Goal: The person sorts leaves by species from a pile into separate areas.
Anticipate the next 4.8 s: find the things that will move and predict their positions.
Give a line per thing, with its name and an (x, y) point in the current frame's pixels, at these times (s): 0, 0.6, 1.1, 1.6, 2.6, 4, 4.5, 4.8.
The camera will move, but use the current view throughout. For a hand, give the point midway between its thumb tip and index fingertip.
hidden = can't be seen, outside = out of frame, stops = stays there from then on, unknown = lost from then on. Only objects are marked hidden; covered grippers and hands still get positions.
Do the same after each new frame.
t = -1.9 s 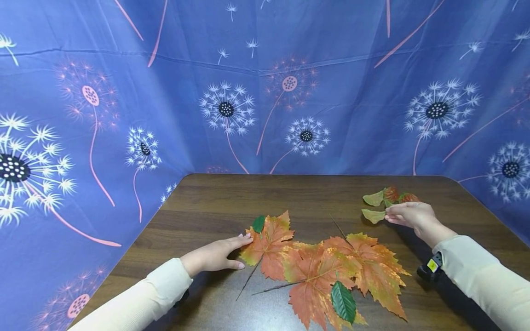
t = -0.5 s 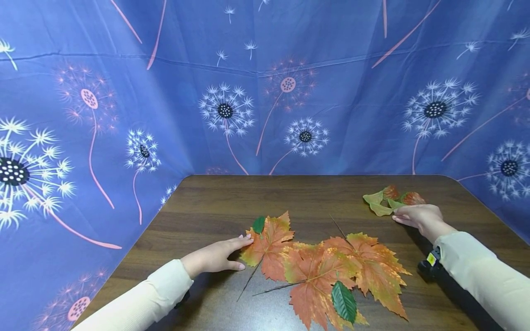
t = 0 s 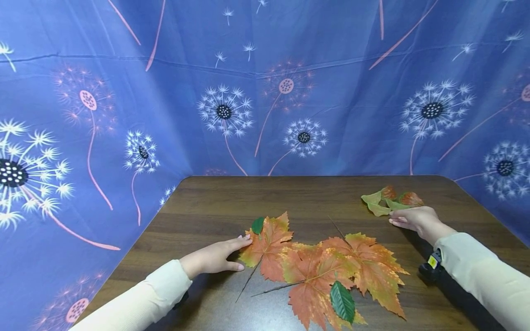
left hand: (252, 256) (251, 252) (253, 242) (261, 234) (269, 228) (268, 231) (266, 231) (263, 227)
right hand: (399, 215) (391, 217) (390, 223) (377, 230) (350, 272) (345, 298) (342, 294) (339, 291)

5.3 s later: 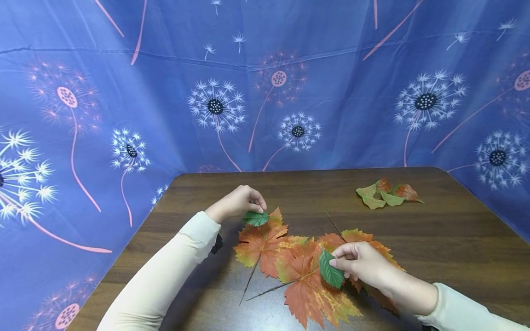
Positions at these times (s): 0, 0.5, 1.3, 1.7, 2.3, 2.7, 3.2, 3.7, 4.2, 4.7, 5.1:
small dark green leaf: (257, 218) (272, 213) (301, 200) (314, 195) (321, 191) (323, 196) stops
small dark green leaf: (331, 270) (331, 245) (342, 211) (342, 200) (339, 194) stops
left hand: (269, 212) (282, 206) (308, 194) (319, 189) (323, 187) (326, 192) (324, 193) (324, 192) (320, 191) (318, 188) (312, 188)
right hand: (336, 266) (337, 242) (353, 207) (353, 196) (349, 191) (350, 191) (351, 194) (351, 195) (350, 192) stops

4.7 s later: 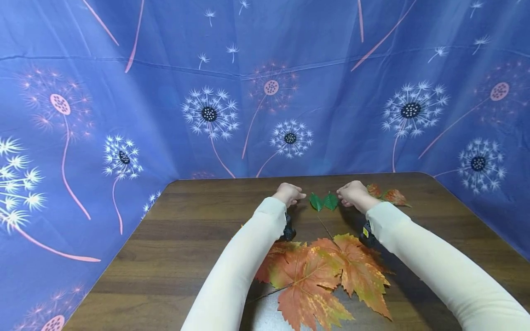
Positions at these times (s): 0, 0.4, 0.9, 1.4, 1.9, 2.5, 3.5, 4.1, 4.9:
large orange maple leaf: (358, 267) (358, 267) (358, 267) (358, 267) (358, 267) (359, 272) (353, 264) (349, 249) (336, 225)
left hand: (310, 193) (304, 193) (284, 203) (266, 228) (258, 249) (255, 264) unknown
right hand: (345, 193) (343, 193) (345, 205) (348, 226) (350, 239) (356, 247) (355, 239) (359, 224) unknown

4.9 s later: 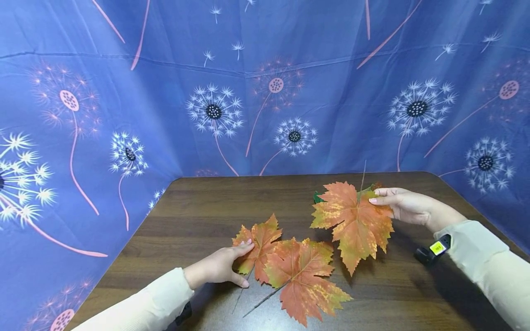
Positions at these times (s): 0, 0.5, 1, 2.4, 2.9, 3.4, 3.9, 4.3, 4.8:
large orange maple leaf: (340, 224) (330, 207) (305, 199) (271, 189) (264, 189) (260, 194) (259, 200) stops

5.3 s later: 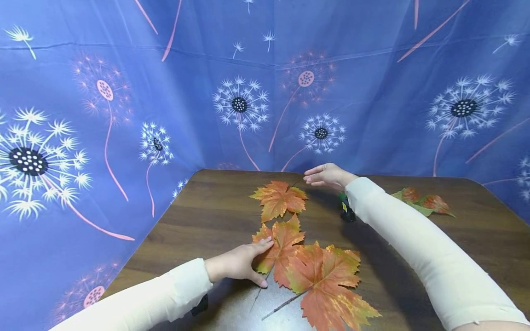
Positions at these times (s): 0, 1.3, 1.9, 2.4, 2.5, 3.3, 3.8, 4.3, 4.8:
large orange maple leaf: (326, 284) (326, 284) (326, 284) (329, 291) (330, 291) (329, 280) (326, 263) (320, 245) (319, 242)
orange maple leaf: (280, 246) (280, 246) (278, 247) (278, 247) (278, 247) (272, 245) (270, 242) (264, 234) (266, 231)
left hand: (276, 265) (269, 252) (268, 256) (267, 256) (266, 256) (257, 256) (257, 262) (258, 252) (261, 244)
right hand: (312, 178) (325, 228) (334, 249) (344, 270) (345, 272) (349, 265) (349, 252) (345, 238) (345, 234)

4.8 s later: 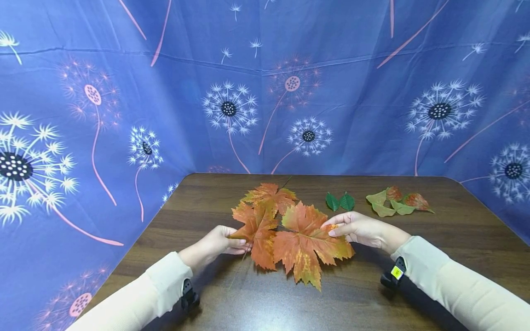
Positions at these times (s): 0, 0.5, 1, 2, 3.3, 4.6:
large orange maple leaf: (308, 241) (304, 236) (298, 218) (290, 196) (276, 201) (276, 204)
orange maple leaf: (257, 232) (254, 220) (248, 206) (234, 189) (230, 193) (228, 197)
left hand: (252, 245) (250, 235) (244, 222) (232, 202) (225, 197) unknown
right hand: (332, 232) (328, 229) (321, 214) (312, 195) (296, 194) unknown

